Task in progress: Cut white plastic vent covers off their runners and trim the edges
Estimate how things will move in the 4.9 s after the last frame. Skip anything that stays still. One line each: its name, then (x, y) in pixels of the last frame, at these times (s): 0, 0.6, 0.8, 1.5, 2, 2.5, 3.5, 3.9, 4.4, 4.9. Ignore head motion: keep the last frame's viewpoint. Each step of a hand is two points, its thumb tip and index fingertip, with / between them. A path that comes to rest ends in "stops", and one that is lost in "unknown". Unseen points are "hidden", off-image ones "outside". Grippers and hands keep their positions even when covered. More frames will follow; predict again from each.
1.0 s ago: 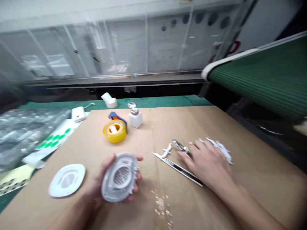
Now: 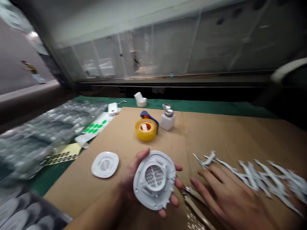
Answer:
white plastic vent cover: (154, 180) (176, 224) (176, 226) (177, 228) outside outside (148, 163) stops
white plastic vent cover: (105, 164) (105, 164) (105, 164) (105, 164) (105, 164) (105, 164) (105, 164) (129, 200) outside outside
metal utility knife: hidden (218, 226) outside outside outside (216, 218) (221, 187) (216, 198) outside outside
left hand: (151, 147)/(182, 169) (183, 180)/outside (186, 182)/outside (193, 189)/outside (192, 190)/outside (186, 191)/outside (120, 182)/(129, 147) (128, 173)/(154, 181) (182, 192)/outside (188, 197)/outside
right hand: (201, 179)/(203, 177) (221, 212)/(211, 204) (210, 217)/(211, 217) (210, 223)/(221, 228) (207, 218)/(218, 229) (201, 209)/(209, 212) (225, 184)/(223, 183) (226, 195)/(220, 194) outside outside

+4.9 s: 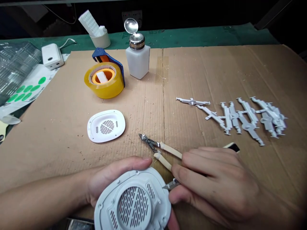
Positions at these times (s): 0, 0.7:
left hand: (148, 156)/outside (147, 158)/(166, 226)
right hand: (167, 191)/(180, 184) (164, 191)/(188, 192)

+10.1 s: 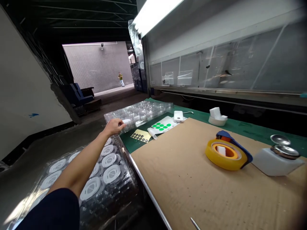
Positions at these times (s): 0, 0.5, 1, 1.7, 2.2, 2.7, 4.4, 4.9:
red air blow gun: hidden hidden (160, 162) (130, 153) (135, 158) (139, 148) (130, 151) (134, 148)
clear plastic blister tray: (139, 113) (138, 112) (138, 112) (136, 112) (137, 113) (136, 113) (132, 117) (131, 116)
left hand: (125, 125)/(123, 123) (124, 120)/(121, 121) (130, 121)/(127, 121) (129, 121)/(126, 121) (129, 124)/(126, 124) (130, 125)/(127, 125) (118, 138)/(124, 133) (117, 131)/(120, 127)

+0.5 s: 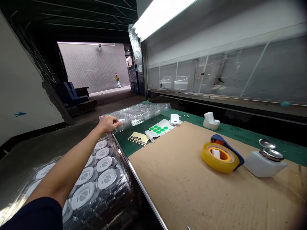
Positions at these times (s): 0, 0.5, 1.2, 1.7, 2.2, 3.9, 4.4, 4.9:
red air blow gun: hidden (160, 166) (129, 156) (133, 162) (138, 151) (127, 154) (132, 151) (148, 145)
clear plastic blister tray: (136, 114) (136, 115) (135, 115) (135, 116) (134, 116) (130, 119) stops
left hand: (122, 123)/(119, 123) (128, 124)/(125, 123) (127, 123)/(123, 123) (127, 126)/(124, 126) (128, 128)/(124, 128) (116, 141)/(121, 136) (115, 134)/(118, 129) (114, 139)/(118, 132)

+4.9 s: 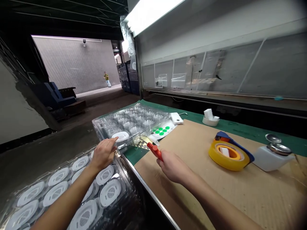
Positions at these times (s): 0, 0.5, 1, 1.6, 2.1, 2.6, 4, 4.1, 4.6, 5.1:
red air blow gun: (155, 151) (152, 149) (153, 142) (150, 140) (150, 140) hidden (206, 178) (211, 181) (220, 192) (217, 198)
clear plastic blister tray: (131, 123) (130, 120) (130, 118) (129, 122) (127, 123) (128, 121) outside outside outside outside
left hand: (116, 147)/(119, 139) (114, 139)/(114, 137) (106, 131)/(110, 131) (110, 144)/(114, 141) (144, 135)/(143, 128) (143, 131)/(142, 127) unknown
right hand: (156, 160)/(159, 161) (154, 158)/(158, 160) (157, 152)/(160, 149) (154, 148)/(156, 145) (154, 150)/(156, 147) unknown

